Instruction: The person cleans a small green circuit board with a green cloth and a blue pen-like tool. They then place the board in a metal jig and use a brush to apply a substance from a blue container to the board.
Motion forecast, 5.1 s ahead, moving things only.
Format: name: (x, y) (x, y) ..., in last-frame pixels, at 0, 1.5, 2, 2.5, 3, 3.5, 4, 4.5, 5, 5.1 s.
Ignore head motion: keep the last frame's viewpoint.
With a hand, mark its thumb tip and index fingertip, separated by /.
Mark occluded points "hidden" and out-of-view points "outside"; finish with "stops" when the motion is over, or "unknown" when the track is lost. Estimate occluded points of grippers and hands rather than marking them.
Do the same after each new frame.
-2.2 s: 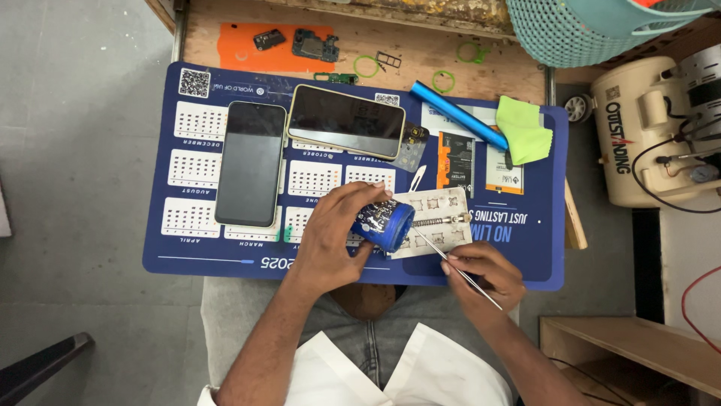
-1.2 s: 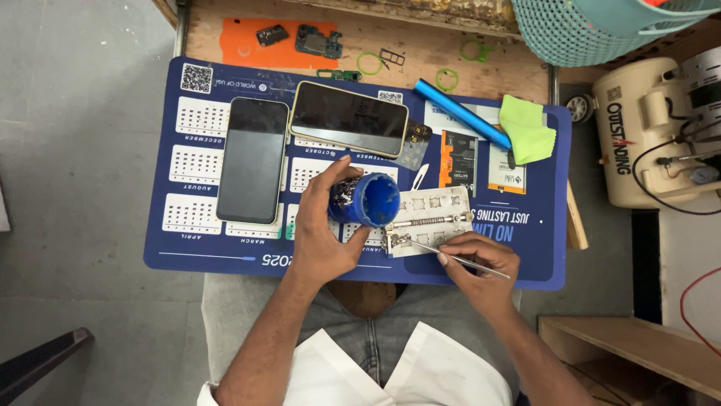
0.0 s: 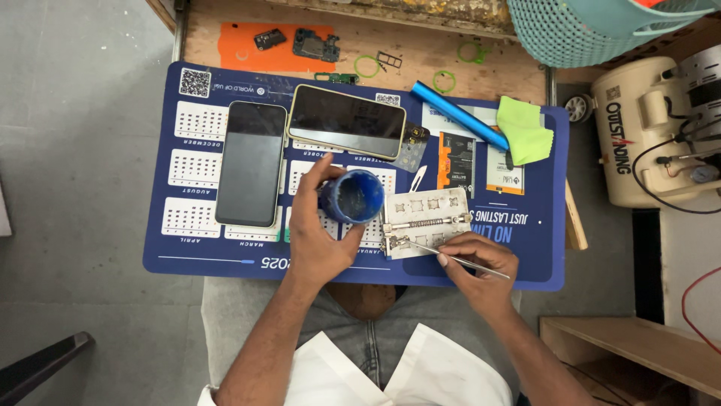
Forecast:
blue plastic jar: (353, 197) (337, 182) stops
thin metal applicator tool: (461, 261) (479, 227) (475, 237) (467, 245) (454, 247) stops
left hand: (366, 220)/(327, 155) (394, 249)/(376, 197) (402, 270)/(380, 190) (399, 264)/(394, 195) stops
right hand: (442, 254)/(442, 248) (479, 230)/(481, 220) (472, 237)/(475, 226) (460, 246)/(469, 251) (449, 248)/(453, 253) (449, 251)/(448, 250) (455, 250)/(451, 249) stops

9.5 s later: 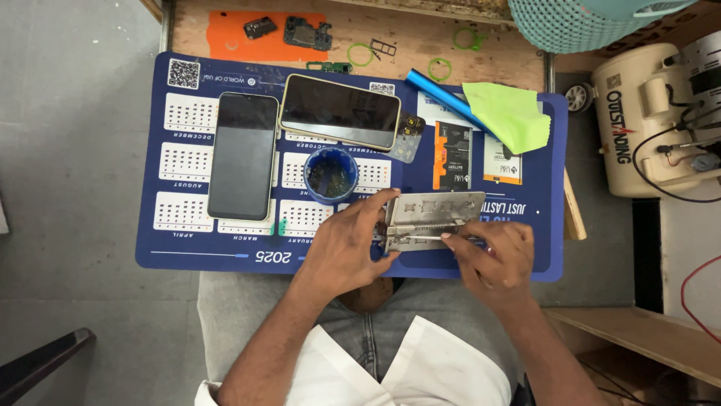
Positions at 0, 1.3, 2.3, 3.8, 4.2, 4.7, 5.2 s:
blue plastic jar: (331, 175) (331, 175) (332, 180) (189, 21) stops
thin metal applicator tool: (449, 237) (472, 223) (477, 224) (478, 215) (475, 214) (474, 211) (495, 202)
left hand: (397, 255)/(392, 188) (399, 259)/(381, 183) (351, 202)/(282, 145) (224, 55)/outside (260, 148)/(235, 127) (356, 184)/(344, 189) (414, 175)/(414, 151)
right hand: (457, 243)/(446, 237) (475, 224)/(477, 216) (475, 223)/(475, 216) (475, 218)/(474, 206) (468, 220)/(474, 203) (472, 216)/(473, 201) (490, 208)/(495, 200)

